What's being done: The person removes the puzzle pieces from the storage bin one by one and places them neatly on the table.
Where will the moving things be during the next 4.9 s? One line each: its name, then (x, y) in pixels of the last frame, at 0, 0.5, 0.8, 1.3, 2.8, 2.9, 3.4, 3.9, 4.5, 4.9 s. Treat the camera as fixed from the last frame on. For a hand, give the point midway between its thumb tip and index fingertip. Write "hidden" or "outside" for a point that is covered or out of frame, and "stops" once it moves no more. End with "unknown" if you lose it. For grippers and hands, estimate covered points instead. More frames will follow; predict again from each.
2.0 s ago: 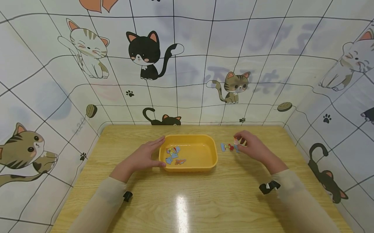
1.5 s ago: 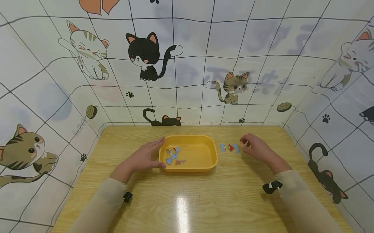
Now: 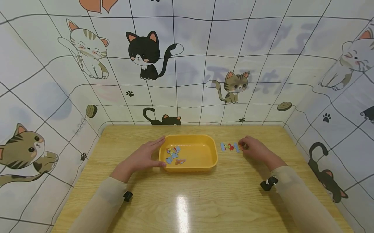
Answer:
pink and orange puzzle piece: (181, 162) (181, 162) (181, 162) (181, 162) (181, 162) (181, 162) (179, 161) (181, 160) (185, 154) (190, 147)
right hand: (243, 147) (243, 148) (243, 146) (236, 141) (184, 158) (182, 160) (180, 163) (182, 163) (187, 155) (193, 147)

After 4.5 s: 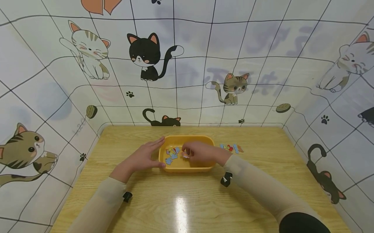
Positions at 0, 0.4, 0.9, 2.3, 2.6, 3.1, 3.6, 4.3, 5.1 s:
pink and orange puzzle piece: (185, 155) (189, 148) (197, 141) (223, 139) (229, 140) (239, 140) (246, 146) (246, 149) (245, 149)
right hand: (186, 156) (193, 148) (200, 142) (228, 141) (233, 142) (241, 142) (249, 146) (250, 149) (248, 150)

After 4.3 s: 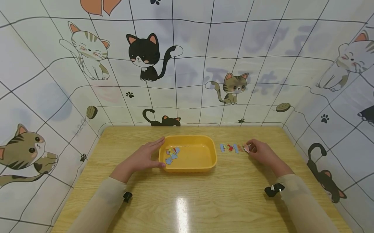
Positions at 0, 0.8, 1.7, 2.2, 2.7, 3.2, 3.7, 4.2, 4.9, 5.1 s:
right hand: (250, 149) (248, 149) (243, 147) (223, 143) (204, 145) (190, 146) (181, 149) (179, 150) (179, 153) (179, 154)

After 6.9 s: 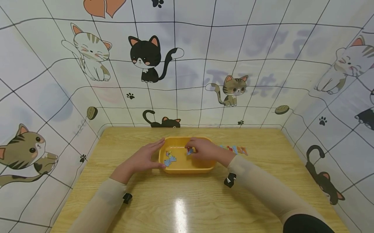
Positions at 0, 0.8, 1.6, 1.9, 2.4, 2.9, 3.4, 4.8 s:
blue and red puzzle piece: (191, 151) (205, 148) (223, 146) (228, 146) (236, 147) (243, 147) (249, 148) (251, 151)
right hand: (191, 152) (206, 148) (224, 145) (228, 146) (237, 147) (243, 148) (250, 148) (253, 151)

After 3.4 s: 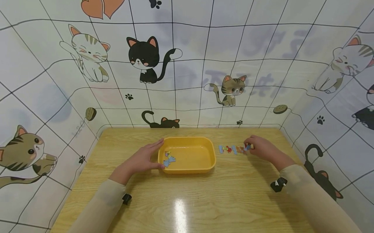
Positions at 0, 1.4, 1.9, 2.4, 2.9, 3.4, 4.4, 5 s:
right hand: (249, 148) (252, 151) (254, 150) (248, 147) (229, 140) (202, 145) (174, 153) (171, 156)

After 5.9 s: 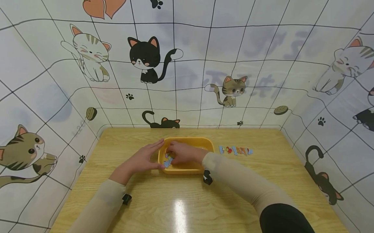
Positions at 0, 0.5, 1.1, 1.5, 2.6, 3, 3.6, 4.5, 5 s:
blue and yellow puzzle piece: (169, 157) (173, 154) (183, 151) (192, 147) (215, 144) (225, 144) (239, 143) (253, 147) (257, 150)
right hand: (172, 159) (175, 155) (183, 152) (190, 147) (214, 144) (224, 143) (238, 143) (253, 146) (257, 149)

